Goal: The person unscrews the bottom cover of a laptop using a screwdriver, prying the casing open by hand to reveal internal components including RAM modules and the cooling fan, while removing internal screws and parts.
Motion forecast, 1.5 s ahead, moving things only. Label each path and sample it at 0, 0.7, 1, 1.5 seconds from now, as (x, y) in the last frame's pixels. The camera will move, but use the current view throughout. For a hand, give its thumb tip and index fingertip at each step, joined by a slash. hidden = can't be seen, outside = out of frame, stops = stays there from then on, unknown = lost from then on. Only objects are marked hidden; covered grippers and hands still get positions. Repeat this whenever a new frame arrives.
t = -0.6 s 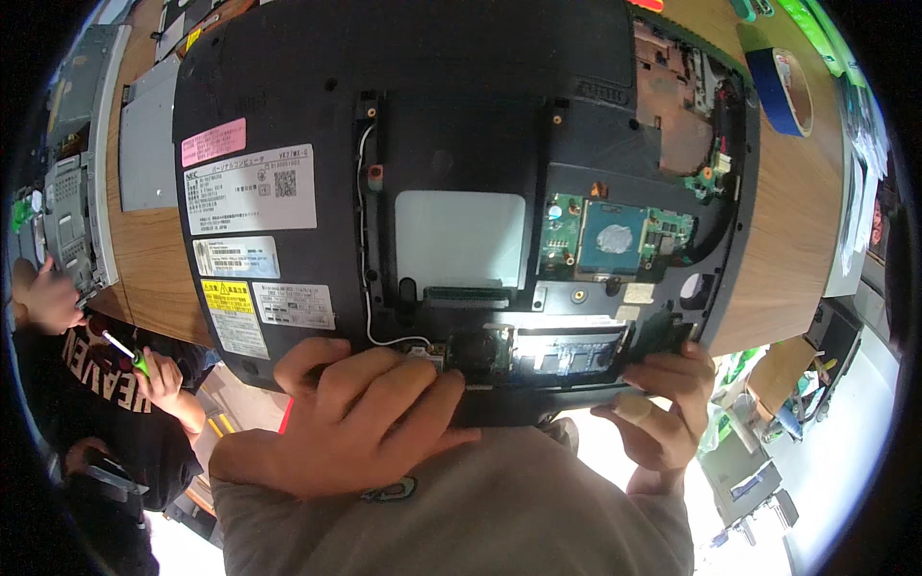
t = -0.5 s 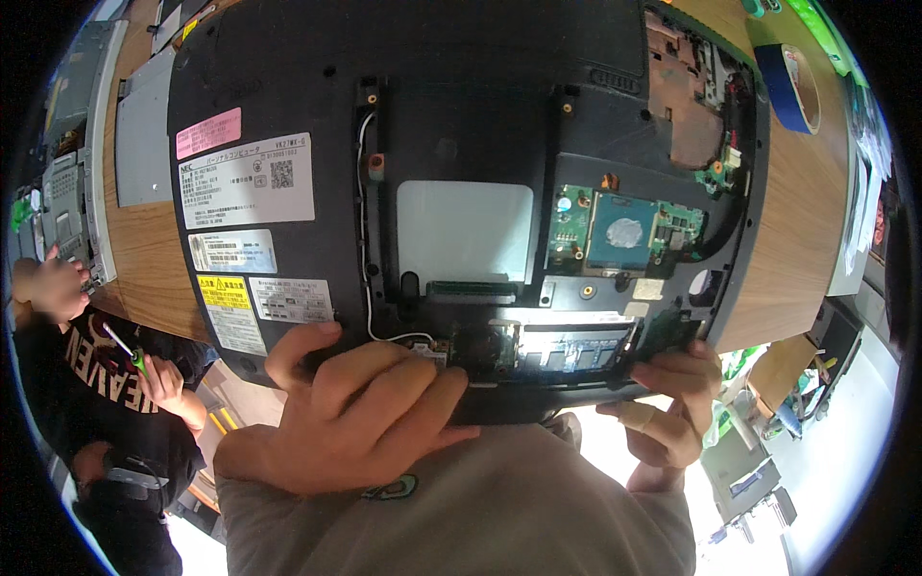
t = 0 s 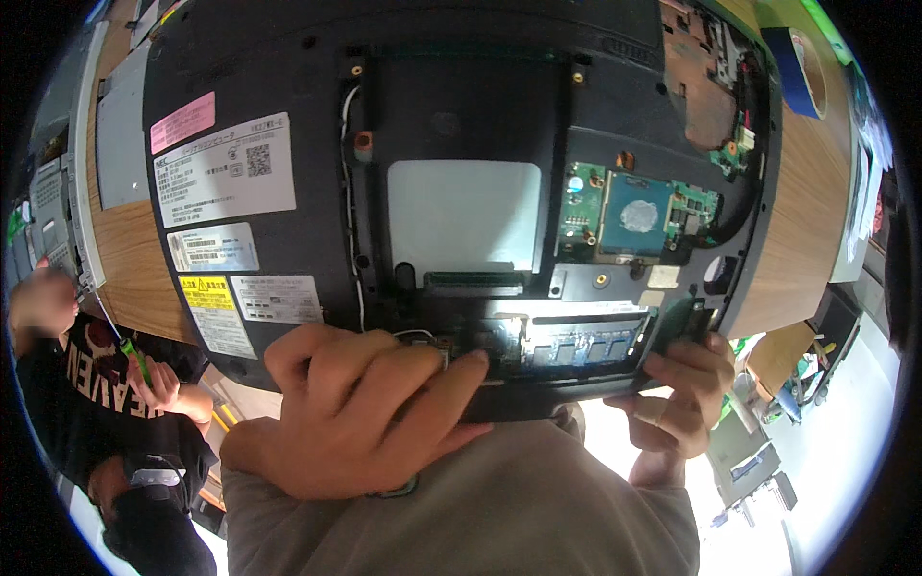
black NEC laptop: (461, 166) (448, 157) (433, 157) (442, 162)
left hand: (478, 425)/(458, 366) (467, 437)/(473, 380) (475, 440)/(459, 386) (480, 439)/(458, 393)
right hand: (599, 411)/(634, 406) (628, 390)/(645, 381) (640, 412)/(668, 411) (748, 384)/(774, 361)

